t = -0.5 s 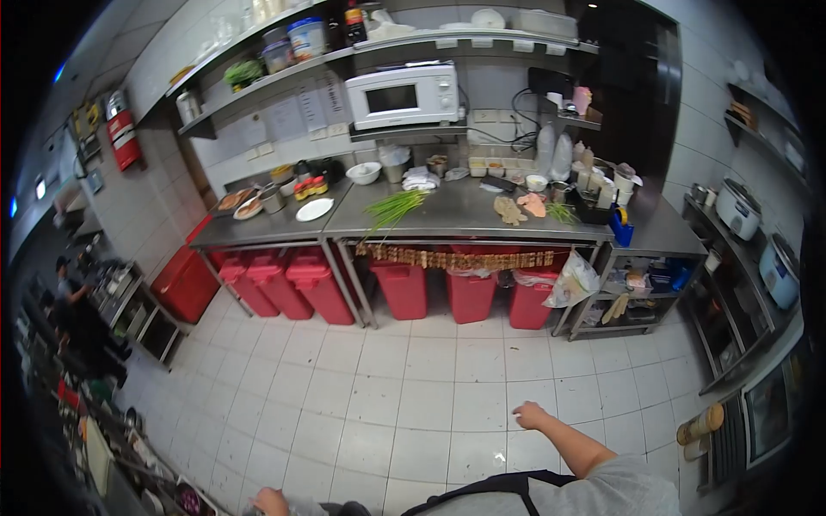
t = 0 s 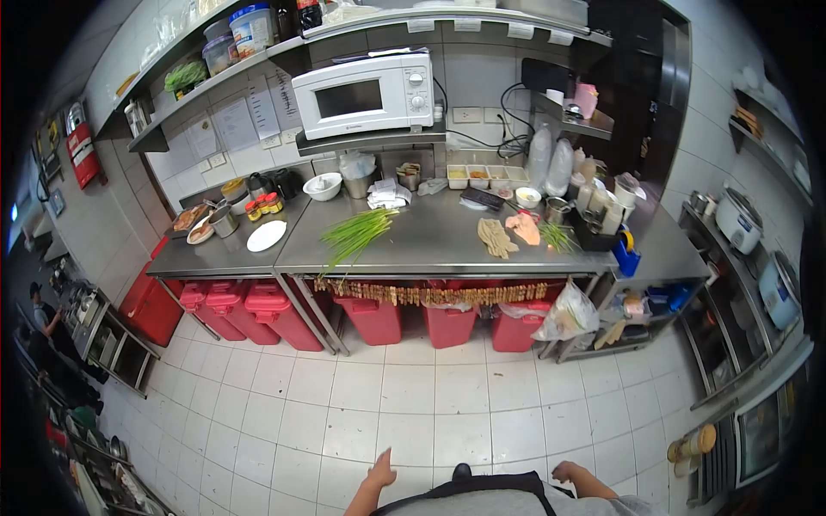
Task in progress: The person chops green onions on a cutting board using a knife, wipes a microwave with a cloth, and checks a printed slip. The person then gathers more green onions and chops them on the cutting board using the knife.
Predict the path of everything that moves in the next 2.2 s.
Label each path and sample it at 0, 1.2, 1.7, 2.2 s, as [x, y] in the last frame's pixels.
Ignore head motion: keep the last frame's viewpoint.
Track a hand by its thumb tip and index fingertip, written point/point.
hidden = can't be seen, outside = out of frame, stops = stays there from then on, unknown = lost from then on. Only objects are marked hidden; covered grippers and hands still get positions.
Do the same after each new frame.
left hand: [391, 469]/[385, 449] [399, 357]/[394, 355] [451, 378]/[444, 381] [446, 324]/[437, 326]
right hand: [554, 479]/[556, 478] [522, 190]/[521, 190] [523, 179]/[523, 173] [517, 158]/[512, 154]

